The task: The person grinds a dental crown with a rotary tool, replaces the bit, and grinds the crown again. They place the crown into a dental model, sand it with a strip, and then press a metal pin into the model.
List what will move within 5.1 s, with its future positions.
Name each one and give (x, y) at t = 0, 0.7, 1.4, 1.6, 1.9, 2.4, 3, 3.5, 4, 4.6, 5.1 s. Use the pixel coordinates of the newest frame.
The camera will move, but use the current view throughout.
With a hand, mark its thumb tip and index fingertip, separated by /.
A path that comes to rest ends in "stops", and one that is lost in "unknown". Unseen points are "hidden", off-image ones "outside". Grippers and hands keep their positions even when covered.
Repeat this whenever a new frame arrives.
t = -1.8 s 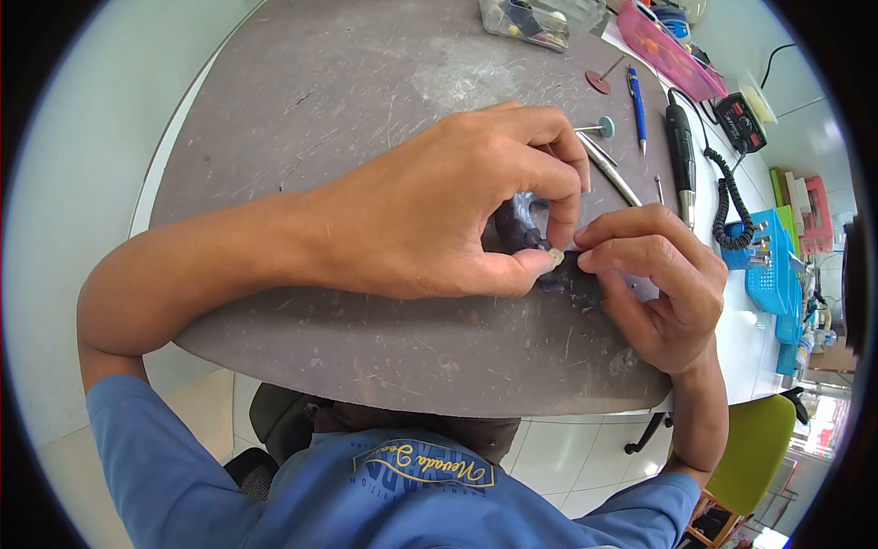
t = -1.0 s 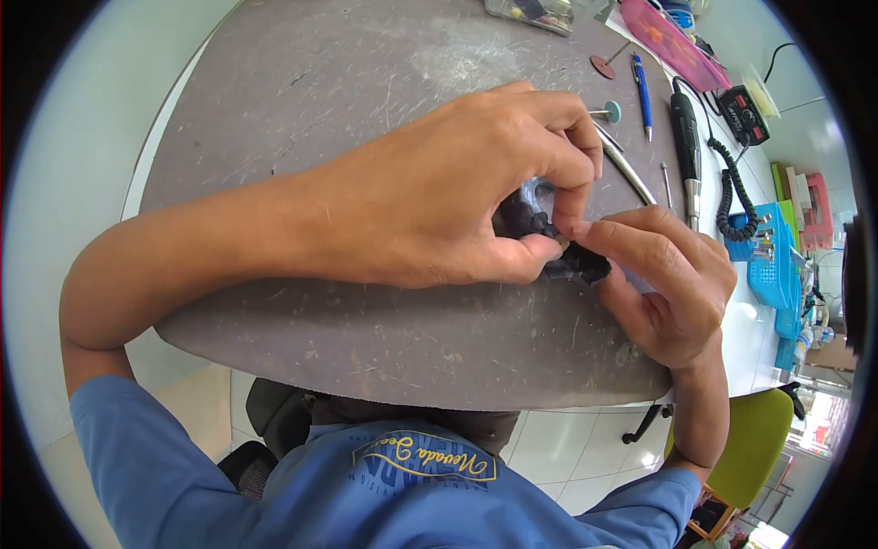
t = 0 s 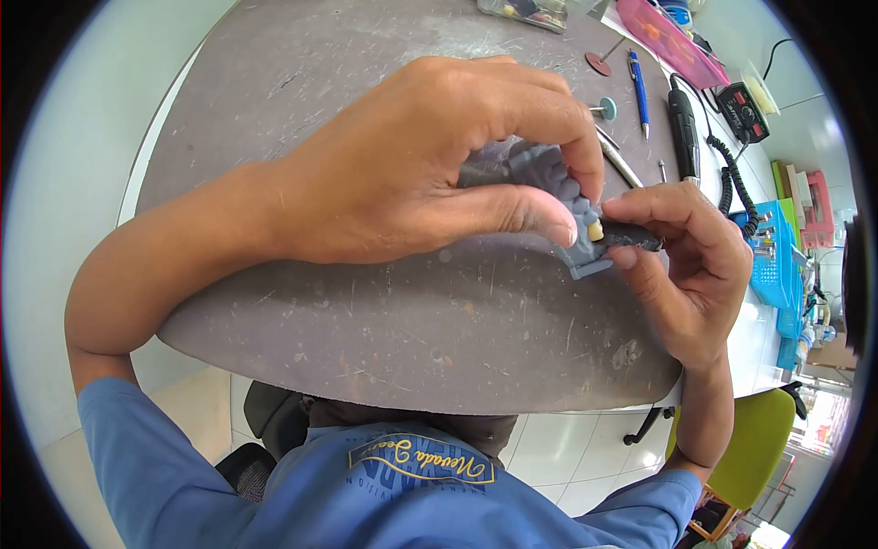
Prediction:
blue-grey dental model: (546, 178) (523, 217) (515, 209) (514, 209) (514, 209) (553, 170) (574, 249) stops
ivory dental crown: hidden hidden hidden hidden hidden (583, 169) (558, 192) stops
small black strip: (630, 235) (578, 263) (579, 256) (586, 254) (632, 219) (641, 188) (630, 198) (599, 205) (595, 208) (591, 205) (589, 202)
left hand: (542, 235)/(563, 185) (507, 239)/(542, 222) (513, 234)/(536, 223) (513, 236)/(537, 223) (511, 247)/(559, 209) (519, 241)/(570, 102) (520, 200)/(563, 166) (534, 194)/(545, 169) stops
right hand: (611, 255)/(614, 205) (610, 269)/(581, 231) (608, 252)/(589, 229) (610, 248)/(594, 225) (642, 218)/(633, 201) (632, 187)/(631, 176) (643, 192)/(640, 171) (626, 212)/(612, 183) (623, 215)/(608, 188) (621, 210)/(606, 186) (625, 210)/(605, 144)

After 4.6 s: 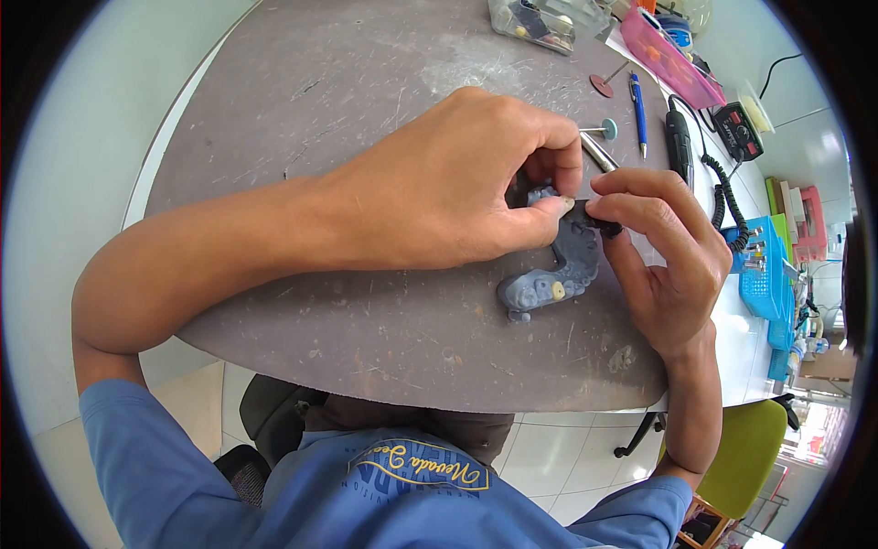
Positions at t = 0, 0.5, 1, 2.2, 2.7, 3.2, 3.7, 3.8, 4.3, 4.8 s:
ivory dental crown: (567, 203) (565, 202) (562, 204) (562, 205) (560, 206) (560, 206) (599, 188) (609, 197) (594, 214) (574, 186)
small black strip: (593, 218) (591, 216) (591, 217) (594, 213) (598, 199) (576, 190) stops
black and silver rotary tool: (679, 147) (679, 147) (679, 147) (679, 147) (679, 147) (679, 147) (709, 140) (755, 147) (707, 303) (742, 275)
left hand: (543, 202)/(555, 182) (544, 206)/(555, 183) (549, 212)/(554, 189) (546, 213)/(543, 188) (546, 212)/(547, 190) (546, 211)/(550, 195) (600, 192)/(607, 177) (609, 200)/(617, 186) (592, 204)/(593, 198) (561, 183)/(570, 173)
right hand: (619, 224)/(606, 201) (622, 224)/(607, 163) (605, 216)/(587, 186) (603, 209)/(588, 189) (614, 198)/(604, 180) (670, 166)/(679, 153) (710, 153)/(703, 192) (745, 149)/(725, 174) (626, 265)/(683, 223) (693, 234)/(703, 220)

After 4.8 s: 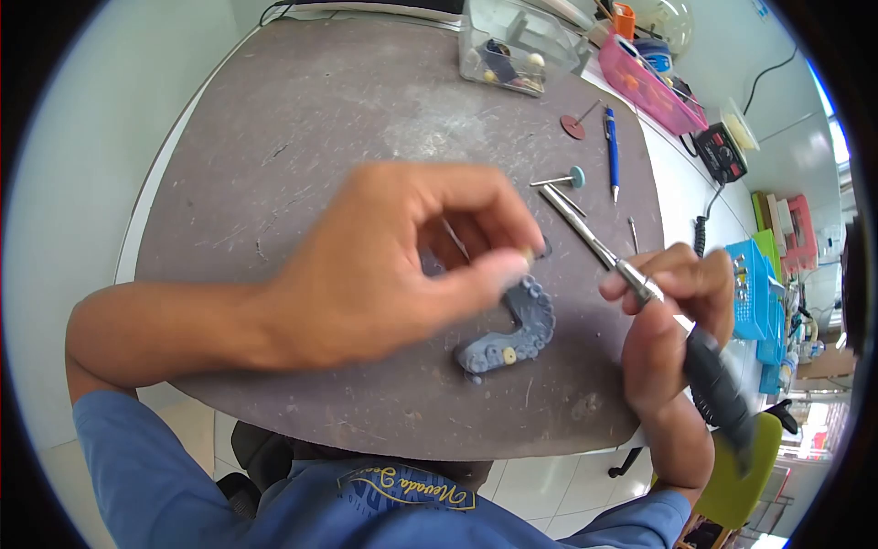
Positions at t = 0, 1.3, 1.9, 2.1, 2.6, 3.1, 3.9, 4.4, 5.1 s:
ivory dental crown: (527, 257) (454, 184) stops
black and silver rotary tool: (693, 350) outside (672, 445) (667, 423) (657, 407) (662, 417) (665, 422) (664, 421) (662, 416)
green-tipped grinding bit: (634, 235) (634, 235) (634, 235) (634, 235) (636, 233) (697, 248) (704, 267) (686, 275) (681, 273)
left hand: (509, 261)/(521, 246) outside/(684, 523) (640, 498)/(652, 454) (639, 491)/(652, 450) (645, 493)/(651, 453) (648, 496)/(653, 453) (646, 494)/(649, 459) (648, 494)/(649, 463) (648, 492)/(653, 452)
right hand: (647, 305)/(663, 283) outside/(722, 520) (691, 416)/(676, 393) (723, 280)/(685, 293) (648, 236)/(650, 226) (734, 237)/(719, 212) (728, 257)/(709, 232) (712, 261)/(692, 246) (700, 327)/(692, 335)

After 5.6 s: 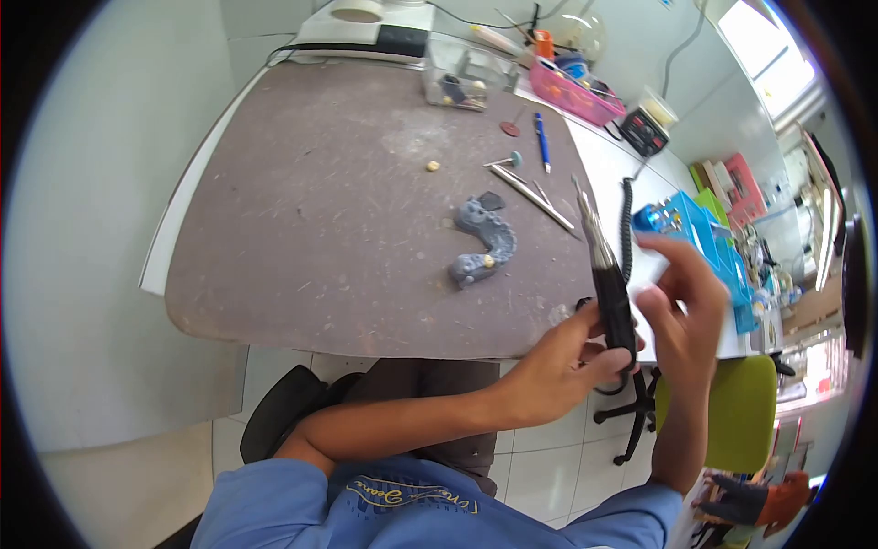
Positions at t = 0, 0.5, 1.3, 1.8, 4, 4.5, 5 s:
ivory dental crown: (432, 166) (432, 166) (461, 165) (481, 165) (489, 186) hidden hidden
black and silver rotary tool: (609, 284) (632, 415) (610, 195) (572, 216) (555, 231) stops
green-tipped grinding bit: (575, 184) (555, 179) (520, 172) (506, 155) (494, 183) stops
left hand: (626, 351)/(634, 317) (627, 371)/(670, 336) (439, 156)/(450, 147) (474, 155)/(485, 155) (481, 173)/(486, 178) unknown
right hand: (642, 285)/(638, 277) (626, 474)/(575, 495) (550, 168)/(541, 167) (512, 190)/(538, 161) (503, 219)/(523, 184) stops

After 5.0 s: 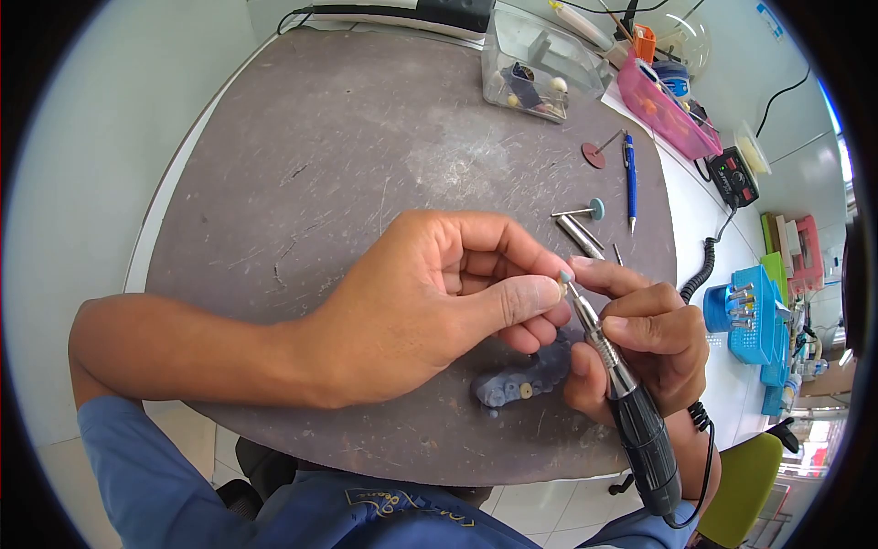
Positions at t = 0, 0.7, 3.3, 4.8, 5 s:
black and silver rotary tool: (631, 404) (649, 412) (631, 411) hidden (634, 412)
green-tipped grinding bit: (567, 280) (588, 284) (568, 283) hidden (569, 287)

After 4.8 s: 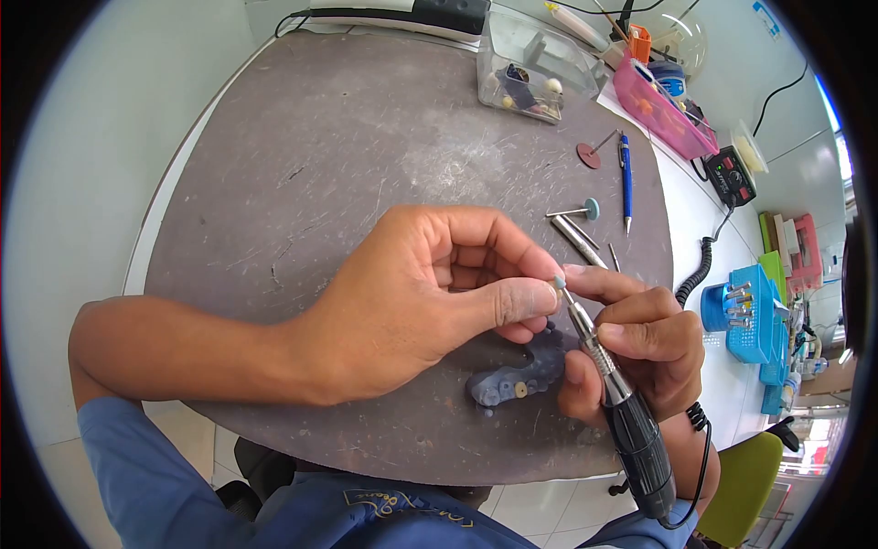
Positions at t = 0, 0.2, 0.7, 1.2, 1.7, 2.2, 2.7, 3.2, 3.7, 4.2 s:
ivory dental crown: (553, 287) (554, 286) (555, 286) (555, 272) (550, 258) (565, 283) (583, 276) (560, 299) (558, 304) (558, 306)
black and silver rotary tool: hidden (628, 410) (630, 410) (757, 282) (669, 248) stops
green-tipped grinding bit: hidden (562, 286) (563, 288) (655, 329) hidden hidden hidden hidden hidden hidden
left hand: (544, 288)/(545, 278) (542, 289)/(544, 279) (541, 289)/(543, 278) (546, 269)/(561, 262) (543, 253)/(566, 239) (557, 275)/(561, 258) (533, 295)/(545, 235) (512, 324)/(539, 284) (529, 323)/(539, 280) (531, 324)/(536, 280)

